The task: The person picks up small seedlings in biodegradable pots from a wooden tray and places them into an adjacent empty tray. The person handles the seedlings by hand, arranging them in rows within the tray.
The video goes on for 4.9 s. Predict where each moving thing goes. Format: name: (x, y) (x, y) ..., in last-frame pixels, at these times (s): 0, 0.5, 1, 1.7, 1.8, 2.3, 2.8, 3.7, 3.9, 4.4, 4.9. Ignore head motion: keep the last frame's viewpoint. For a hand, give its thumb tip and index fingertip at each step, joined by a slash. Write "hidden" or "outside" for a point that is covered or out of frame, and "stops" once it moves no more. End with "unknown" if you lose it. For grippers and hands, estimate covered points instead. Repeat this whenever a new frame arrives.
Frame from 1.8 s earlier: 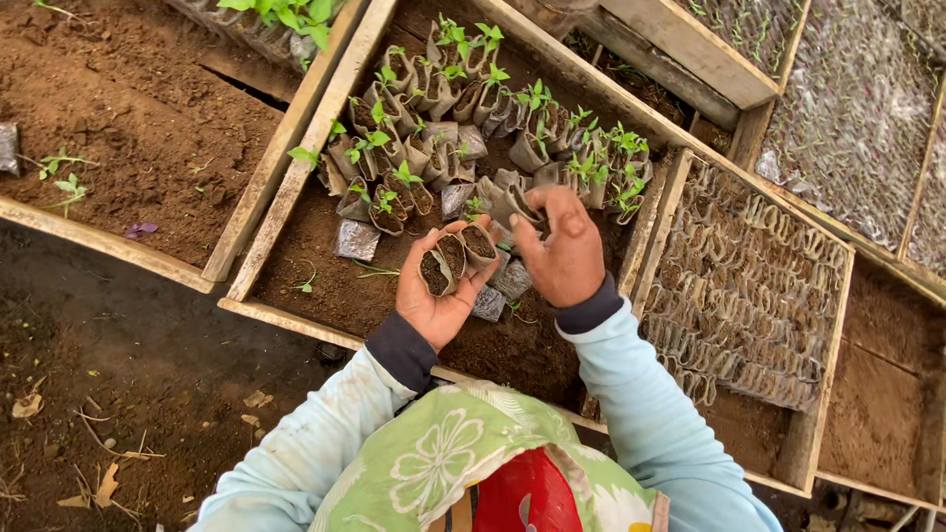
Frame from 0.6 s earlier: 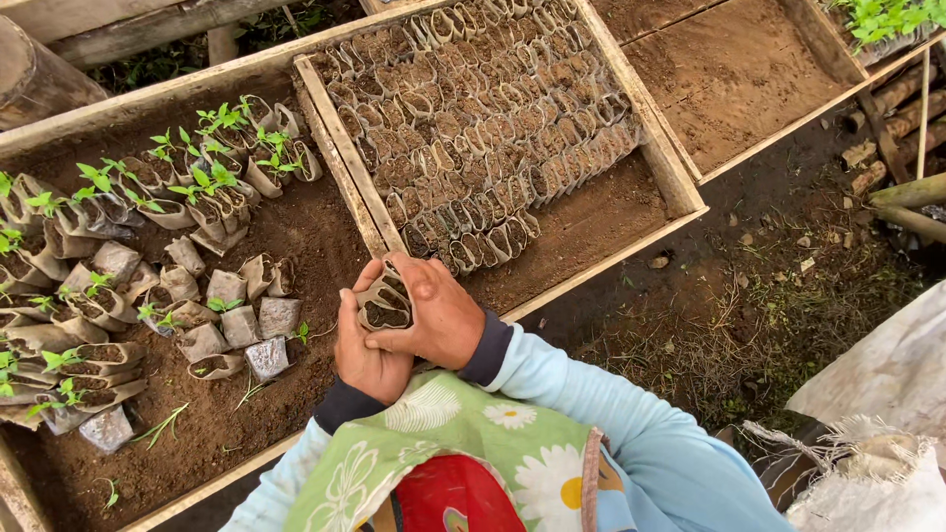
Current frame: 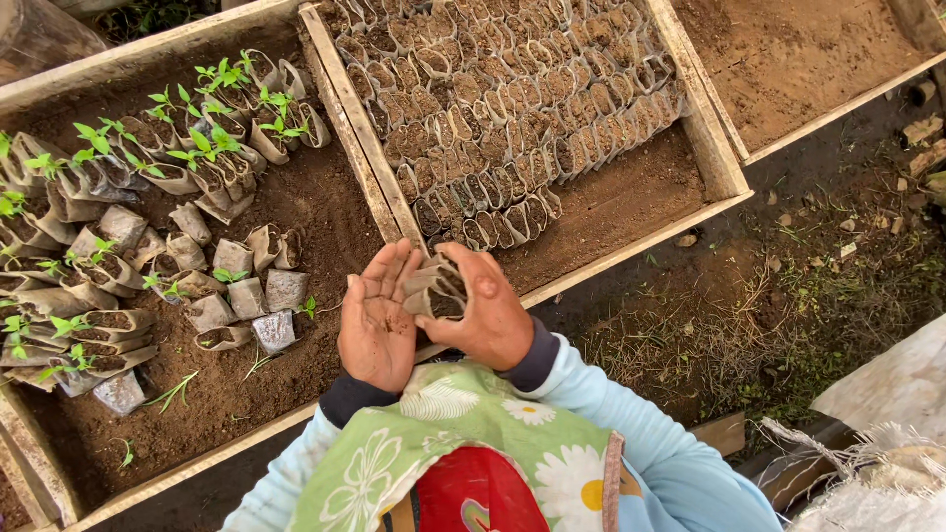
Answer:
bunch of small soil-filled pots: (436, 290) (504, 263) (496, 269) (595, 200) (588, 187) (577, 196) stops
left hand: (352, 277)/(387, 246) (401, 272)/(399, 238) (401, 271)/(400, 238) (377, 280)/(376, 246) (376, 281)/(376, 246) (376, 284)/(375, 253) (383, 278)/(382, 252) (382, 289)/(388, 262) (368, 296)/(379, 272) (277, 342)/(298, 330) (268, 339)/(292, 326)
right hand: (419, 317)/(439, 244) (490, 285)/(525, 234) (482, 289)/(518, 239) (577, 219)/(621, 185) (571, 207)/(615, 174) (603, 169)/(623, 166) (620, 198)/(631, 183) (630, 184)/(644, 164) (592, 159)/(618, 147) (304, 236)/(271, 234) (292, 240)/(274, 238)

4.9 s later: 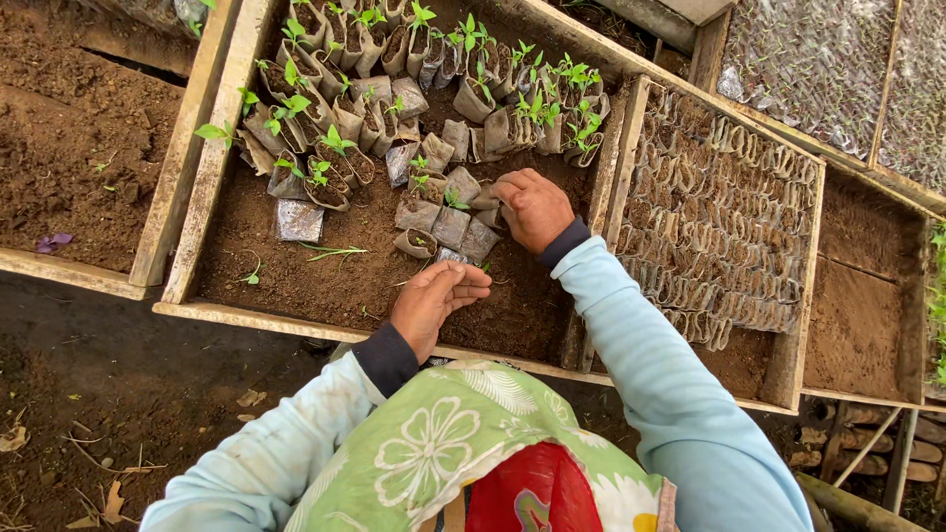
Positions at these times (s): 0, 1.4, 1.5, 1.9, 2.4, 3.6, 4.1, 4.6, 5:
bunch of small soil-filled pots: (492, 207) (389, 217) (378, 222) (376, 218) (452, 246) (773, 353) (745, 341) (751, 341) (739, 335)
left hand: (460, 269)/(482, 273) (373, 200)/(391, 177) (367, 202)/(389, 179) (357, 203)/(381, 183) (432, 227)/(447, 213) (641, 298)/(656, 292) (621, 293)/(632, 286) (609, 294)/(621, 290) (609, 295)/(621, 291)
right hand: (503, 206)/(494, 194) (412, 207)/(414, 204) (405, 204)/(403, 199) (455, 149)/(461, 146) (489, 228)/(500, 211) (745, 352)/(777, 335) (730, 337)/(761, 339) (759, 348)/(769, 338) (719, 344)/(723, 348)

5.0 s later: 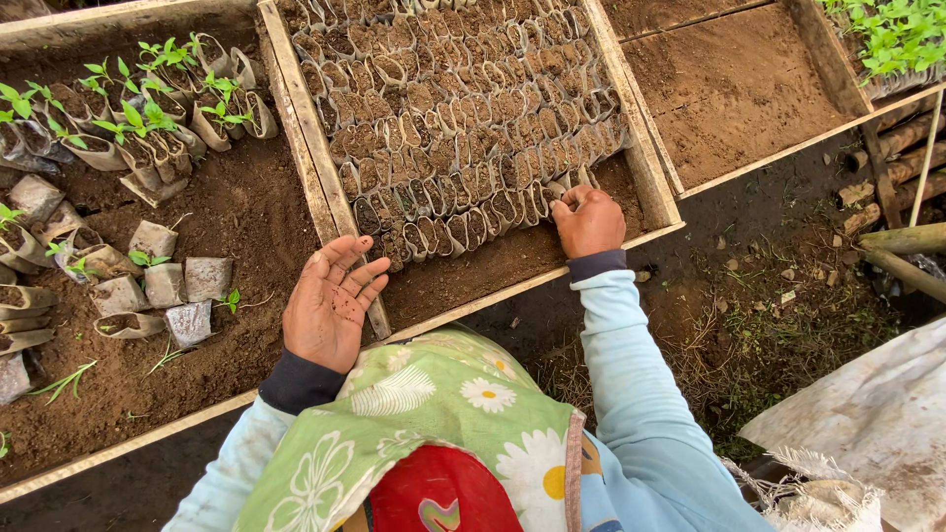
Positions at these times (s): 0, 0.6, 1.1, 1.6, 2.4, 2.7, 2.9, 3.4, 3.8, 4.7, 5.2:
bunch of small soil-filled pots: hidden hidden hidden hidden (208, 279) (208, 279) (201, 278) (165, 351) (118, 396) (77, 387) (108, 398)
left hand: (321, 260)/(351, 242) (323, 265)/(346, 247) (324, 259)/(346, 243) (319, 264)/(340, 248) (245, 295)/(274, 283) (150, 364)/(175, 352) (149, 371)/(174, 359) (146, 348)/(186, 321) (94, 368)/(113, 382) (106, 358)/(126, 330) (85, 382)/(99, 361)
right hand: (558, 207)/(565, 209) (559, 190)/(560, 198) (574, 197)/(577, 193) (625, 178)/(631, 178) (442, 164)/(436, 165) (234, 284)/(224, 272) (230, 295)/(222, 277) (165, 331)/(173, 342) (158, 335)/(143, 291) (15, 376)/(29, 377) outside

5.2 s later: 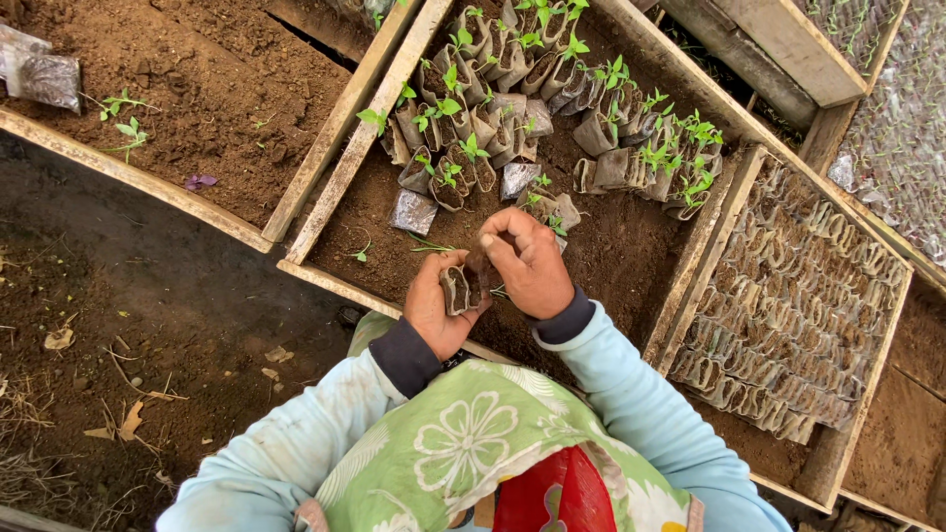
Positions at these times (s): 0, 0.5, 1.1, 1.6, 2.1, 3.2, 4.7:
bunch of small soil-filled pots: (460, 288) (382, 279) (356, 261) (377, 252) (360, 269) (381, 284) (417, 279)
left hand: (452, 261)/(470, 256) (375, 249)/(394, 249) (346, 235)/(360, 230) (353, 234)/(370, 230) (339, 250)/(356, 228) (359, 270)/(376, 241) (403, 250)/(415, 222)
right hand: (485, 232)/(477, 239) (455, 212)/(453, 220) (428, 199)/(430, 209) (436, 219)/(432, 213) (499, 190)/(499, 180) (410, 207)/(439, 236) (434, 256)/(425, 255)

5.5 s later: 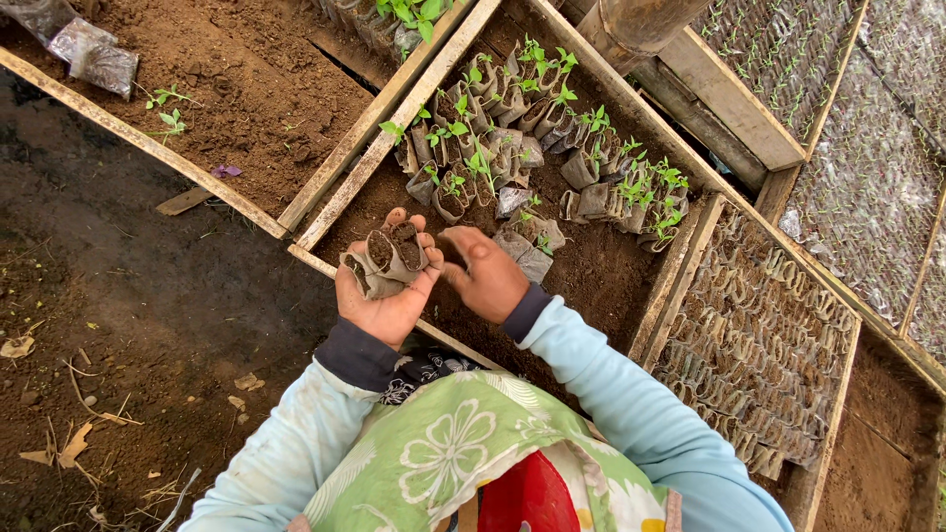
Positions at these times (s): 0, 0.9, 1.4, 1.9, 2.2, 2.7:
bunch of small soil-filled pots: (384, 262) (451, 273) (556, 301) (646, 358) (690, 398) (788, 483)
left hand: (373, 243)/(399, 219) (434, 255)/(454, 242) (550, 279)/(566, 263) (623, 310)/(640, 315) (671, 350)/(685, 359) (620, 309)/(641, 307)
right hand: (442, 257)/(440, 239) (496, 246)/(491, 235) (590, 291)/(594, 272) (653, 404)/(683, 337) (713, 426)/(722, 384) (782, 487)/(794, 503)

